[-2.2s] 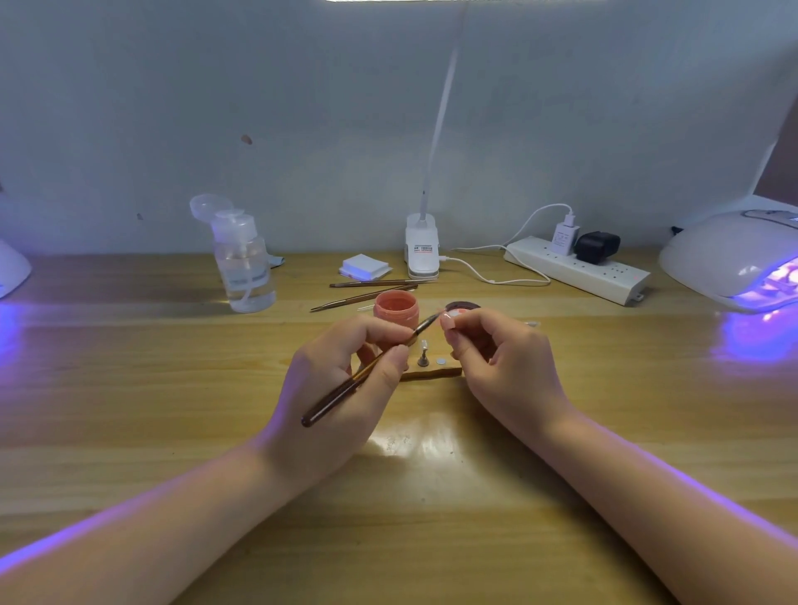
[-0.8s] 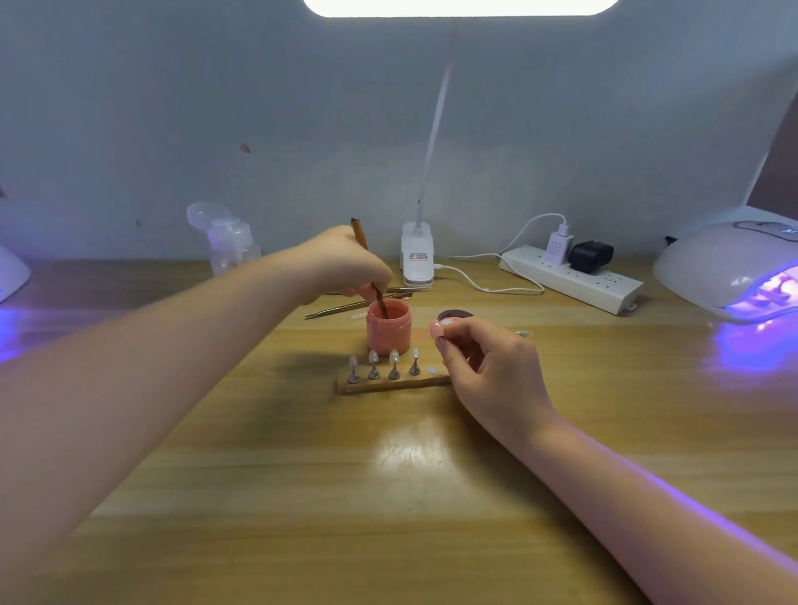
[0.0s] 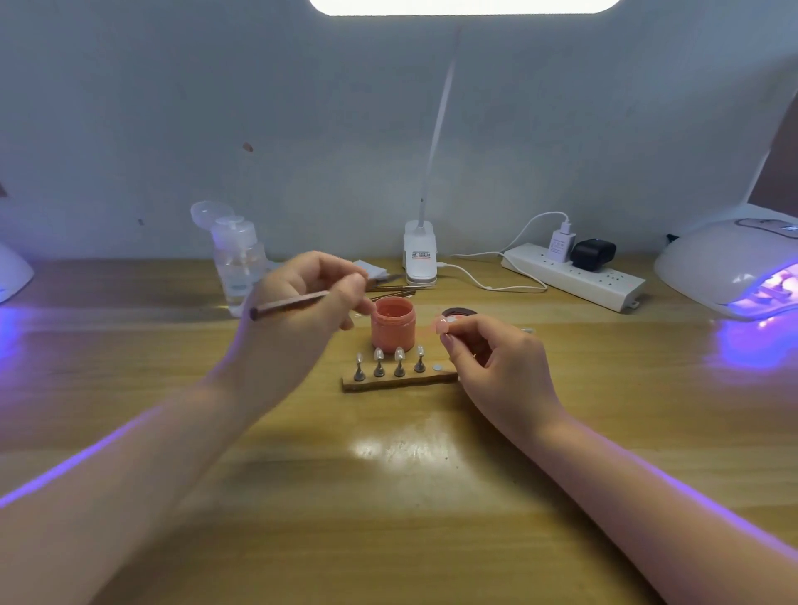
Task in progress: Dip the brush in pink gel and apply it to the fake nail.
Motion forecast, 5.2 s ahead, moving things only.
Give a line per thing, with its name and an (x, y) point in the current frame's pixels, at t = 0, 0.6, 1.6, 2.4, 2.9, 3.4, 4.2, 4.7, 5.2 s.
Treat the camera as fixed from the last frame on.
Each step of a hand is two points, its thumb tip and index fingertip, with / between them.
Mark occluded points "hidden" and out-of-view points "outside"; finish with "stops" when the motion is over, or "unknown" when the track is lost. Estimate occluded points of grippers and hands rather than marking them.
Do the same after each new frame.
brown-handled nail brush: (324, 296) (372, 365) (361, 365) (365, 378) (335, 285) (384, 274) (309, 260) (380, 371) (376, 379)
left hand: (356, 280)/(366, 279) (406, 349)/(414, 334) (399, 343)/(412, 336) (402, 360)/(416, 346) (373, 279)/(377, 291) (396, 290)/(387, 287) (334, 251)/(347, 257) (408, 350)/(418, 332) (406, 353)/(414, 349)

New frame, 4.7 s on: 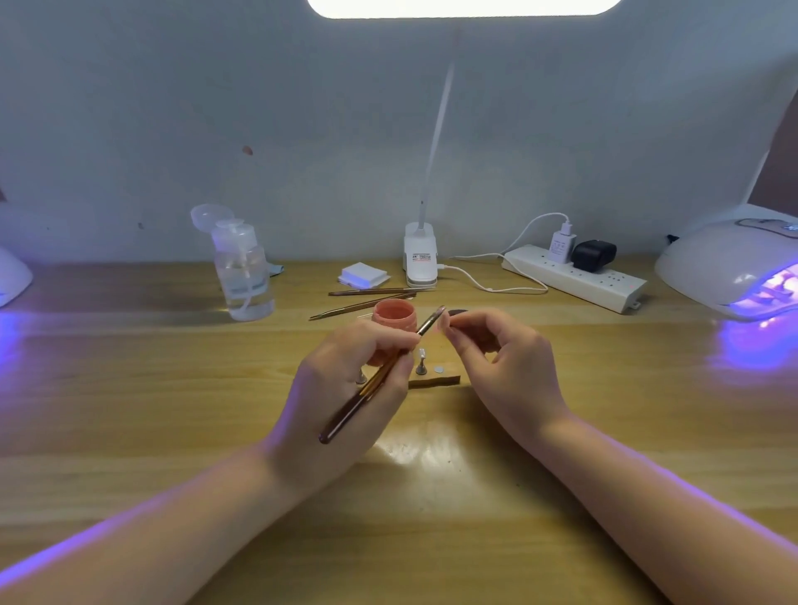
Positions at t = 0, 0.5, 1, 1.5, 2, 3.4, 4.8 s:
brown-handled nail brush: (382, 374) (378, 382) (367, 378) (374, 363) (365, 374) (375, 261) (375, 359)
left hand: (410, 353)/(419, 334) (408, 356)/(415, 351) (400, 349)/(408, 344) (405, 340)/(413, 334) (400, 348)/(408, 345) (385, 274)/(384, 279) (404, 346)/(420, 325)

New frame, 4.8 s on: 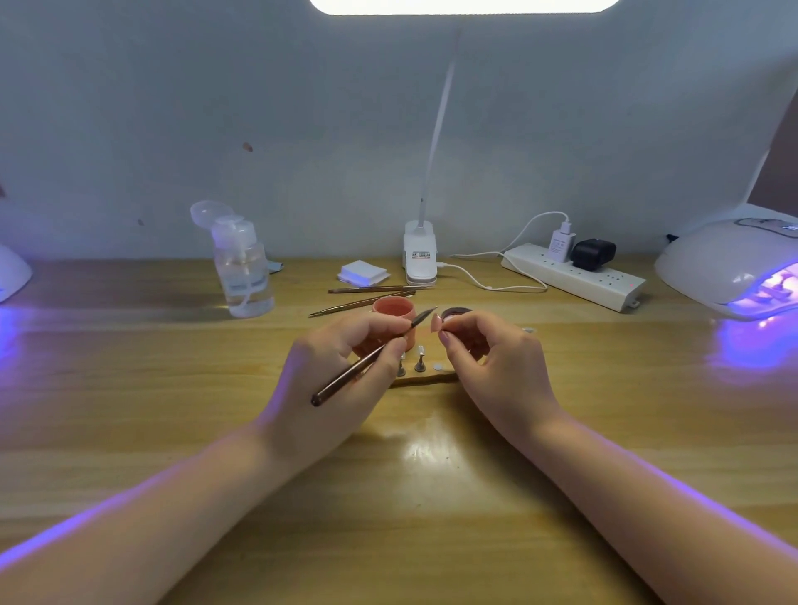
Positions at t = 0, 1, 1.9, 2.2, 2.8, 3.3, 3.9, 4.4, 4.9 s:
brown-handled nail brush: (374, 355) (364, 376) (367, 370) (366, 367) (370, 382) (355, 369) (335, 253) (381, 272) (315, 269)
left hand: (403, 342)/(418, 321) (398, 355)/(409, 348) (397, 347)/(409, 340) (399, 342)/(410, 329) (403, 362)/(414, 356) (394, 345)/(403, 341) (358, 254)/(365, 270) (392, 286)/(391, 291) (330, 274)/(339, 283)

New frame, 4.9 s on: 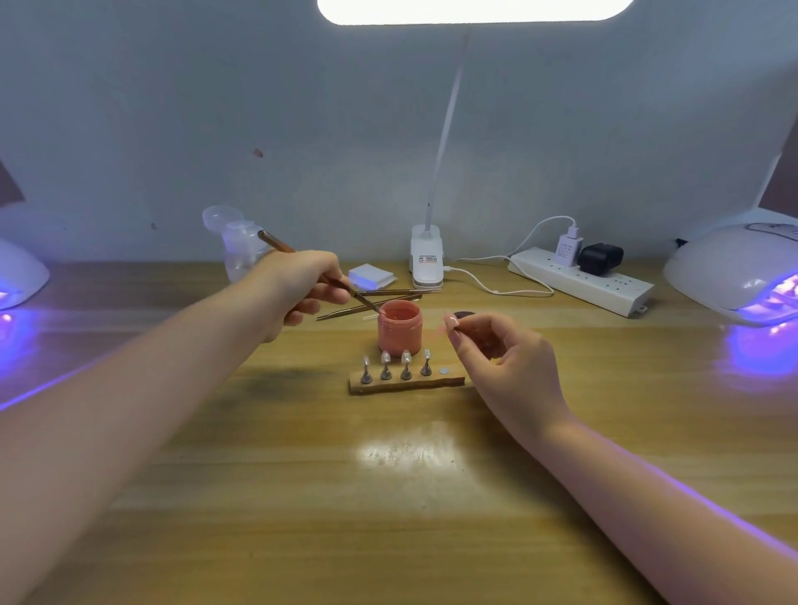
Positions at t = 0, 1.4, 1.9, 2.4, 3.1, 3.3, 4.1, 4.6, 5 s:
brown-handled nail brush: (323, 273) (373, 374) (382, 367) (374, 368) (376, 366) (362, 364) (374, 364) (378, 364) (371, 367)
left hand: (338, 278)/(347, 287) (408, 347)/(420, 344) (413, 347)/(425, 338) (402, 350)/(418, 344) (403, 348)/(418, 343) (388, 342)/(409, 341) (404, 344)/(416, 337) (402, 348)/(419, 340) (399, 349)/(415, 345)

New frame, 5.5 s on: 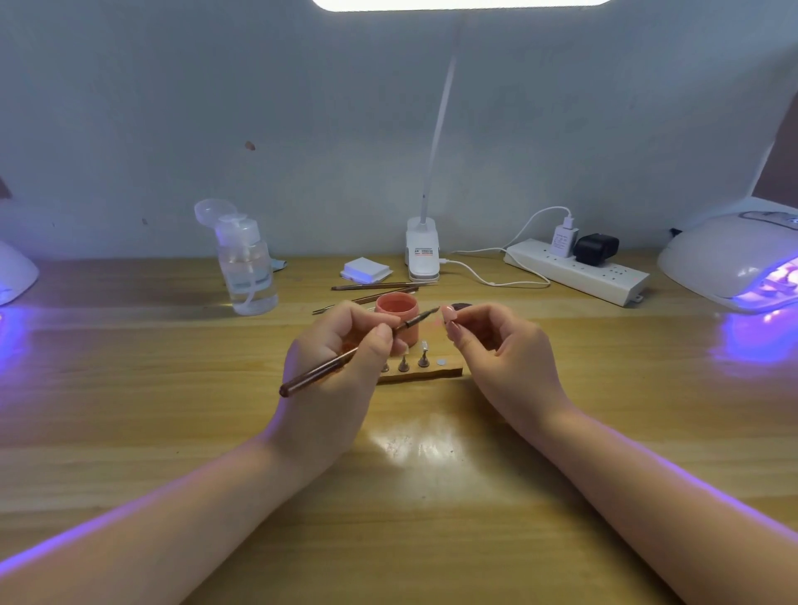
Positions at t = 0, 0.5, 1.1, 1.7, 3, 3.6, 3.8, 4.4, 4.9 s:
brown-handled nail brush: (360, 351) (372, 361) (367, 358) (359, 345) (338, 342) (357, 352) (358, 352) (358, 346) (374, 256)
fake nail on small metal stand: (448, 317) (445, 317) (444, 318) (446, 319) (442, 349) (464, 341) (464, 338) hidden hidden
fake nail on small metal stand: (424, 354) (424, 354) (424, 354) (424, 354) (424, 354) (443, 347) (444, 346) (442, 346) (433, 337)
wooden nail stand holder: (404, 373) (404, 373) (404, 373) (404, 373) (404, 373) (426, 370) stops
left hand: (386, 330)/(402, 328) (407, 338)/(418, 333) (396, 340)/(414, 336) (387, 323)/(401, 325) (353, 319)/(375, 320) (375, 335)/(393, 332) (377, 335)/(394, 332) (379, 321)/(392, 327) (382, 257)/(381, 272)
right hand: (444, 323)/(445, 321) (451, 325)/(449, 319) (446, 329)/(444, 322) (446, 328)/(443, 323) (439, 349)/(440, 349) (445, 350)/(459, 360) (440, 345)/(445, 352) (440, 346)/(446, 354) (437, 346)/(435, 343)

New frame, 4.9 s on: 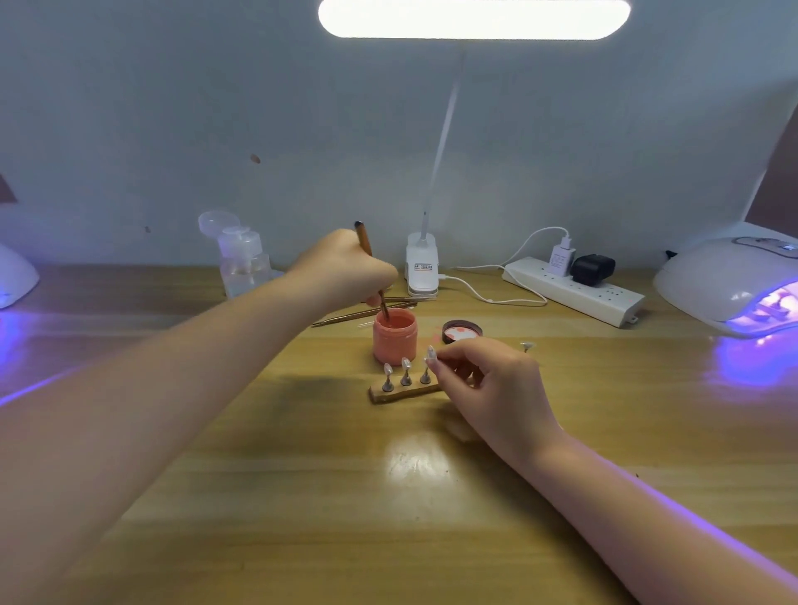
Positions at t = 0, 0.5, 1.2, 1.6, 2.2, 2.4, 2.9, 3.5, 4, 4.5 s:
brown-handled nail brush: (374, 272) (346, 273) (323, 314) (373, 388) (370, 393) (360, 393) (366, 389) (363, 384) (357, 384) (358, 391)
left hand: (383, 274)/(381, 287) (362, 280)/(364, 285) (344, 298)/(356, 295) (399, 367)/(415, 351) (399, 371)/(412, 361) (390, 364)/(404, 358) (397, 369)/(409, 361) (394, 365)/(409, 358) (387, 361)/(404, 354) (395, 372)/(407, 367)
right hand: (435, 363)/(432, 360) (433, 364)/(431, 361) (444, 356)/(440, 352) stops

